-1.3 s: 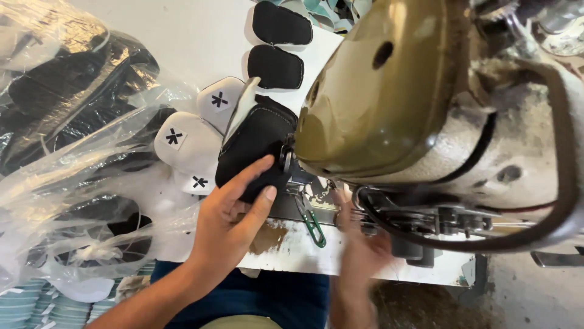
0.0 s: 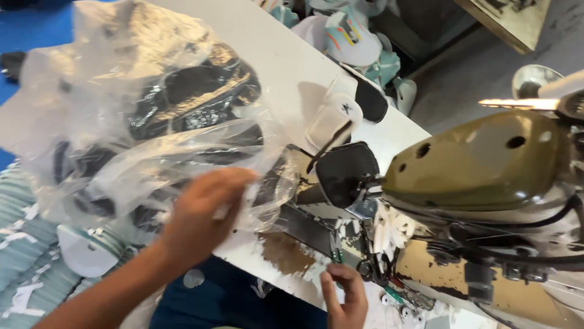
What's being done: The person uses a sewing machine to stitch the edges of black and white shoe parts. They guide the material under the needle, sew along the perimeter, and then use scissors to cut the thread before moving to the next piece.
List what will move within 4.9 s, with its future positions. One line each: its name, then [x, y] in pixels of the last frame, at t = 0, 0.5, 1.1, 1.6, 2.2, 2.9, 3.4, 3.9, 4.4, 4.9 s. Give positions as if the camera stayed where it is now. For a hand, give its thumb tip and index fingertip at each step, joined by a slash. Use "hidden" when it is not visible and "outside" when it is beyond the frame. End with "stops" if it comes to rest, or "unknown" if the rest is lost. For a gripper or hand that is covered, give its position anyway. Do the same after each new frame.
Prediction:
clear plastic bag of black shoe parts: [164, 128] [154, 122] [156, 134] [181, 128] stops
black and white shoe tongue piece: hidden [177, 196] [221, 205] [264, 262] [276, 299] [278, 299] [285, 304] [315, 257] [331, 217] [332, 192]
left hand: [241, 191]/[249, 176] [118, 200]/[77, 176] [76, 188]/[56, 173] [248, 319]/[229, 260] [265, 293]/[250, 235] [285, 326]/[291, 299] outside/[297, 317] [329, 303]/[344, 263] [342, 253]/[350, 208] [331, 222]/[349, 186]
right hand: [325, 275]/[332, 270] [182, 204]/[195, 191] [231, 199]/[247, 186] [284, 290]/[288, 266] outside/[291, 308] [304, 318]/[299, 317] outside/[308, 312] [345, 252]/[342, 247] [361, 216]/[372, 238] [344, 228]/[360, 237]

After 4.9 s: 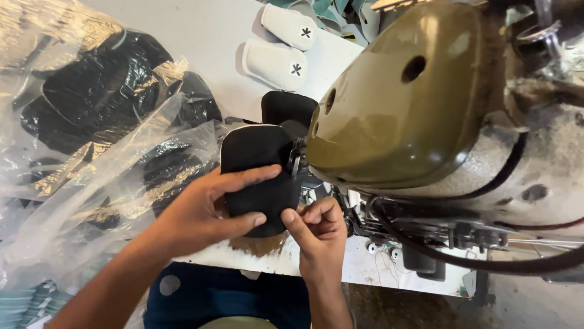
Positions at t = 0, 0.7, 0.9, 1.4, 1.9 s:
black and white shoe tongue piece: [259, 180] [265, 151] [242, 160] [238, 172] [255, 190]
left hand: [260, 220]/[272, 169] [265, 182]/[282, 131] [270, 207]/[261, 156] [234, 196]/[226, 169] [269, 237]/[269, 213]
right hand: [288, 214]/[310, 219] [299, 183]/[316, 200] [293, 194]/[316, 204] [296, 190]/[316, 207] [294, 205]/[317, 211]

